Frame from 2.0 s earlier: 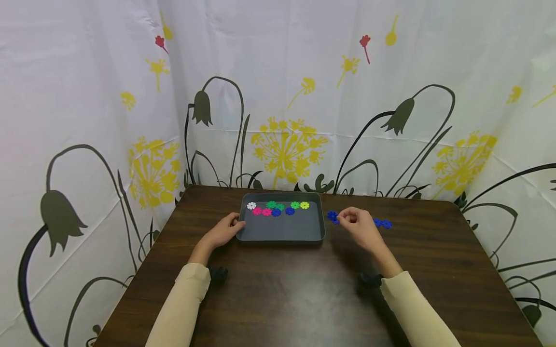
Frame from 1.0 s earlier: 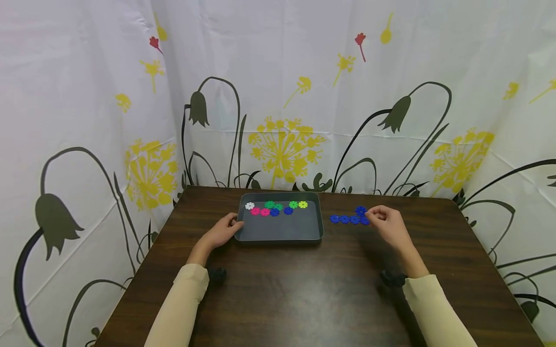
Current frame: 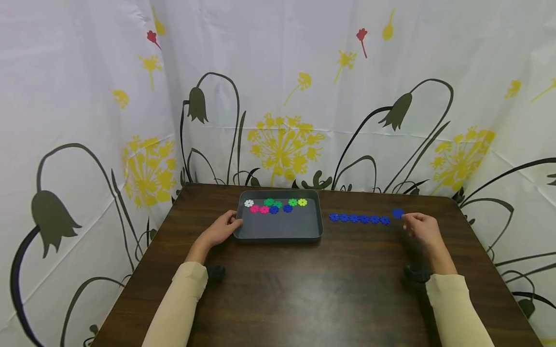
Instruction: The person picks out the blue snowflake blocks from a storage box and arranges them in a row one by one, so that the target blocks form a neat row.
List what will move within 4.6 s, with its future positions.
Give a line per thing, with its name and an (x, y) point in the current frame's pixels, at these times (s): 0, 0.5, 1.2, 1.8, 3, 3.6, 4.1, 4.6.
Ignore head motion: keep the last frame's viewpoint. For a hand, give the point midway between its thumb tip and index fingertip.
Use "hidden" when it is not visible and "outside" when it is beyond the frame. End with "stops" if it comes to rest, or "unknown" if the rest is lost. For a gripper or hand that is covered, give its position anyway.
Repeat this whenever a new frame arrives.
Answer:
right hand: (388, 215) (389, 223) (389, 219) (388, 216) (283, 206) (264, 207) stops

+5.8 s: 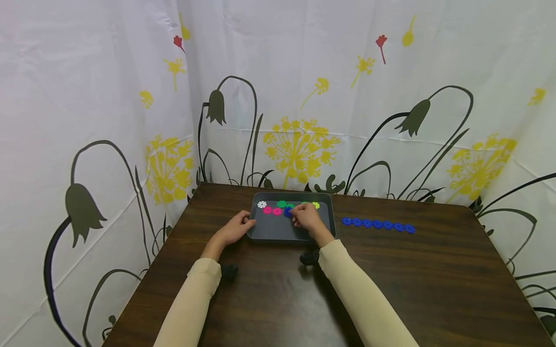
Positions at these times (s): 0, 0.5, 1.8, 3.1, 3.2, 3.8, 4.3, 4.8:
blue snowflake block: (288, 213) (293, 213) (318, 213) (376, 211) (380, 212) (405, 214) (417, 218) (425, 227)
right hand: (280, 212) (286, 212) (311, 212) (368, 211) (372, 210) (396, 214) (408, 219) (414, 228)

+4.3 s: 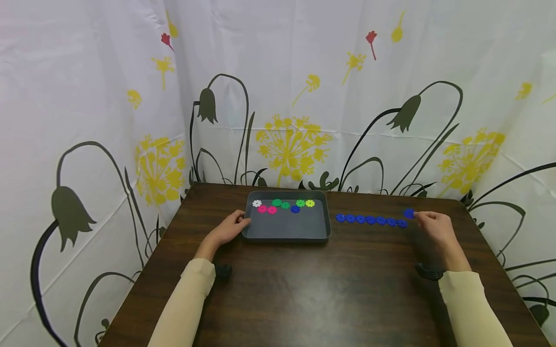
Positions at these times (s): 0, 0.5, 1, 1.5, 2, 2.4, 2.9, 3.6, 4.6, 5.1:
blue snowflake block: (409, 213) (418, 223) (414, 224) stops
right hand: (401, 214) (406, 223) (405, 225) (403, 225) (405, 223) (395, 212) (331, 199) (283, 206) (287, 208) (288, 207)

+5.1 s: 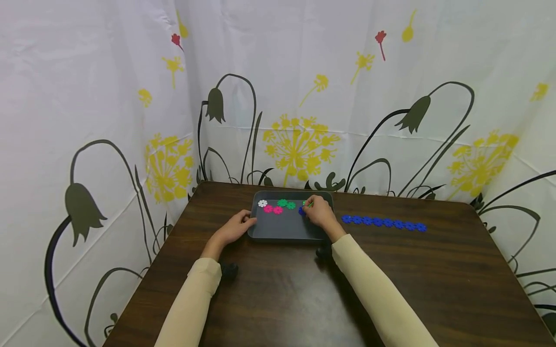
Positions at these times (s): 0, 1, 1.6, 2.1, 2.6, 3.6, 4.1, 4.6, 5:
blue snowflake block: (302, 210) (304, 212) (307, 210) (319, 209) (333, 205) (380, 199) (397, 201) (421, 204) (431, 212)
right hand: (293, 207) (297, 211) (299, 210) (311, 209) (326, 208) (373, 202) (391, 203) (412, 204) (422, 212)

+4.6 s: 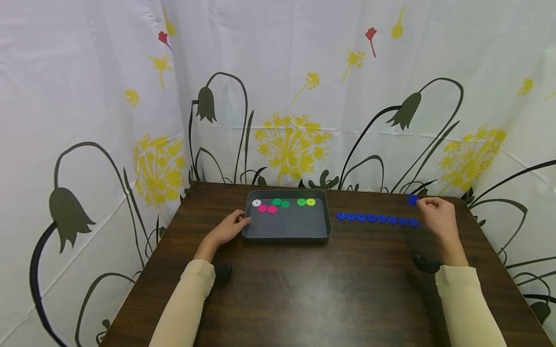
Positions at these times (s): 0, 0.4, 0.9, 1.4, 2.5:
blue snowflake block: (414, 200) (423, 208) (429, 220) (427, 223) (424, 223)
right hand: (405, 201) (415, 208) (420, 223) stops

